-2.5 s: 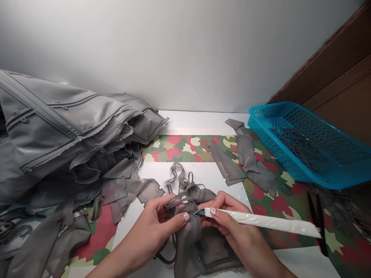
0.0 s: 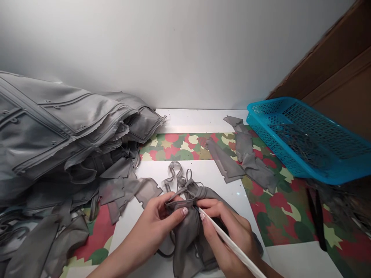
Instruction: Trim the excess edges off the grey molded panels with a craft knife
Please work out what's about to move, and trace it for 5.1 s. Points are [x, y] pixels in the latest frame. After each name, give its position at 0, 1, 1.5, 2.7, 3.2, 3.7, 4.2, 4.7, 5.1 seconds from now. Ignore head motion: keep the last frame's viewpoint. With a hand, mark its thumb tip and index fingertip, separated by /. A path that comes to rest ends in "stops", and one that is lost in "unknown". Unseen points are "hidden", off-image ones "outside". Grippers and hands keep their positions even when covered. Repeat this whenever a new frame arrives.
white-wrapped craft knife: [229, 242] [230, 246] [252, 225] [221, 246] [234, 245] [227, 246] [222, 248] [256, 233] [245, 209]
left hand: [190, 208]/[185, 214] [191, 209]/[190, 213] [189, 206]/[190, 212] [192, 212]/[191, 212] [192, 207]/[189, 212] [191, 209]/[189, 221] [191, 214]/[189, 222] [187, 207]/[187, 209] [187, 209]/[186, 217]
right hand: [207, 217]/[201, 223] [207, 219]/[200, 223] [206, 205]/[205, 216] [202, 220]/[193, 222] [208, 215]/[204, 224] [204, 218]/[198, 222] [203, 220]/[195, 226] [205, 209]/[206, 221] [207, 202]/[212, 213]

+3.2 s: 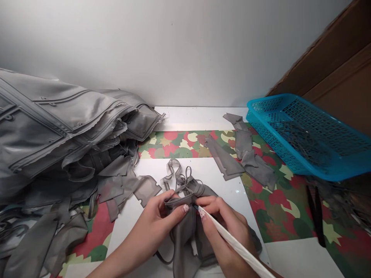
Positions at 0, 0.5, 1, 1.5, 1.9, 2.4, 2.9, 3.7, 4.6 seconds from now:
white-wrapped craft knife: [232, 242] [225, 242] [220, 244] [254, 230] [243, 206] [235, 201] [226, 200] [235, 207] [241, 209]
grey molded panel with loose strips: [194, 224] [192, 225] [191, 228] [194, 227] [192, 227] [192, 226] [191, 227] [190, 230] [190, 227]
left hand: [190, 204]/[187, 209] [189, 206]/[187, 218] [189, 211]/[187, 219] [185, 204]/[185, 206] [185, 206]/[185, 214] [191, 207]/[188, 215] [192, 211]/[192, 215] [189, 207]/[187, 218] [186, 208]/[184, 213]
right hand: [206, 212]/[202, 221] [202, 215]/[196, 219] [201, 217]/[193, 223] [203, 206]/[204, 218] [205, 199]/[210, 210] [206, 201]/[212, 209] [205, 203]/[213, 207] [201, 207]/[208, 215] [202, 200]/[206, 209]

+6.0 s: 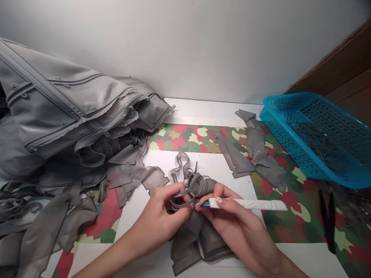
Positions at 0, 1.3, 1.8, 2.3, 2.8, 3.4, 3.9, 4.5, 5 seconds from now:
white-wrapped craft knife: [243, 205] [269, 224] [251, 240] [241, 243] [225, 243] [253, 204] [243, 201] stops
left hand: [191, 205]/[187, 213] [194, 207]/[197, 208] [194, 206]/[201, 199] [194, 204]/[198, 192] [195, 208]/[196, 191] [193, 197]/[193, 200] [191, 201]/[191, 207] [189, 203]/[188, 206] [188, 212]/[190, 211]
right hand: [216, 197]/[220, 206] [215, 202]/[216, 215] [212, 210]/[214, 221] [212, 212]/[209, 219] [207, 213]/[201, 219] [217, 193]/[222, 205] [217, 194]/[226, 200] [222, 191]/[230, 196] [223, 192]/[230, 197]

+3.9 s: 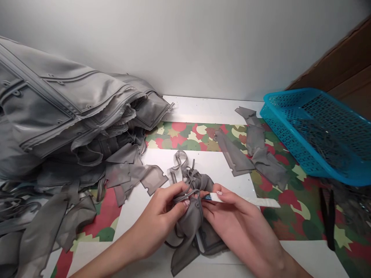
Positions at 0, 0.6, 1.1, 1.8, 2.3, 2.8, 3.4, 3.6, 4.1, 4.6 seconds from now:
white-wrapped craft knife: [241, 200] [240, 199] [241, 198] [250, 204] [245, 206] [258, 212] [270, 224] [268, 228] [264, 230] [255, 240]
left hand: [190, 199]/[190, 206] [188, 201]/[186, 204] [186, 211]/[188, 209] [190, 203]/[192, 214] [194, 200]/[191, 212] [195, 201]/[193, 212] [191, 199]/[188, 213] [195, 207]/[188, 218] [194, 202]/[187, 224] [192, 198]/[180, 220]
right hand: [215, 192]/[224, 199] [220, 190]/[228, 195] [221, 191]/[229, 196] [220, 196]/[225, 206] [212, 202]/[216, 210] [214, 202]/[217, 211] [213, 203]/[216, 214] [212, 205]/[217, 220] [213, 205]/[213, 216] [210, 211]/[208, 221]

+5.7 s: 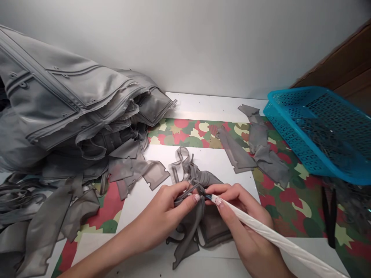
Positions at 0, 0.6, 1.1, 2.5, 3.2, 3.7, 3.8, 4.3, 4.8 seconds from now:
white-wrapped craft knife: [262, 229] [257, 232] [264, 213] [272, 226] [254, 236] [236, 237] [237, 236] [270, 229] [265, 204]
left hand: [198, 194]/[194, 207] [195, 197]/[186, 210] [194, 190]/[189, 206] [198, 195]/[195, 209] [198, 196]/[199, 209] [198, 201]/[201, 213] [198, 203]/[202, 213] [195, 201]/[213, 193] [193, 196]/[205, 199]
right hand: [218, 199]/[217, 210] [218, 204]/[216, 213] [216, 197]/[218, 209] [217, 200]/[218, 213] [211, 207]/[209, 215] [209, 207]/[206, 217] [209, 206]/[206, 216] [212, 200]/[216, 214] [221, 196]/[227, 208]

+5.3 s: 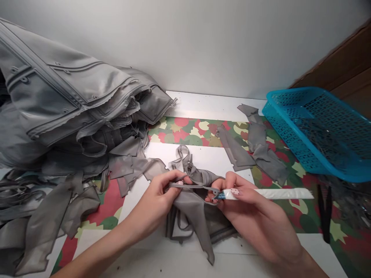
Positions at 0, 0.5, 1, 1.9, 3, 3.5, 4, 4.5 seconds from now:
white-wrapped craft knife: [263, 194] [261, 189] [281, 193] [254, 249] [253, 233] [241, 238] [250, 238] [252, 236]
left hand: [186, 187]/[191, 186] [190, 182]/[190, 180] [189, 180]/[187, 168] [202, 197]/[196, 208] [200, 190]/[193, 202] [202, 192]/[195, 205] [195, 180]/[190, 195] [192, 176]/[193, 189]
right hand: [233, 189]/[239, 198] [236, 184]/[243, 192] [240, 181]/[243, 193] [212, 228]/[210, 237] [220, 209]/[220, 220] [213, 211]/[212, 216] [226, 213]/[223, 218] [225, 212]/[223, 217]

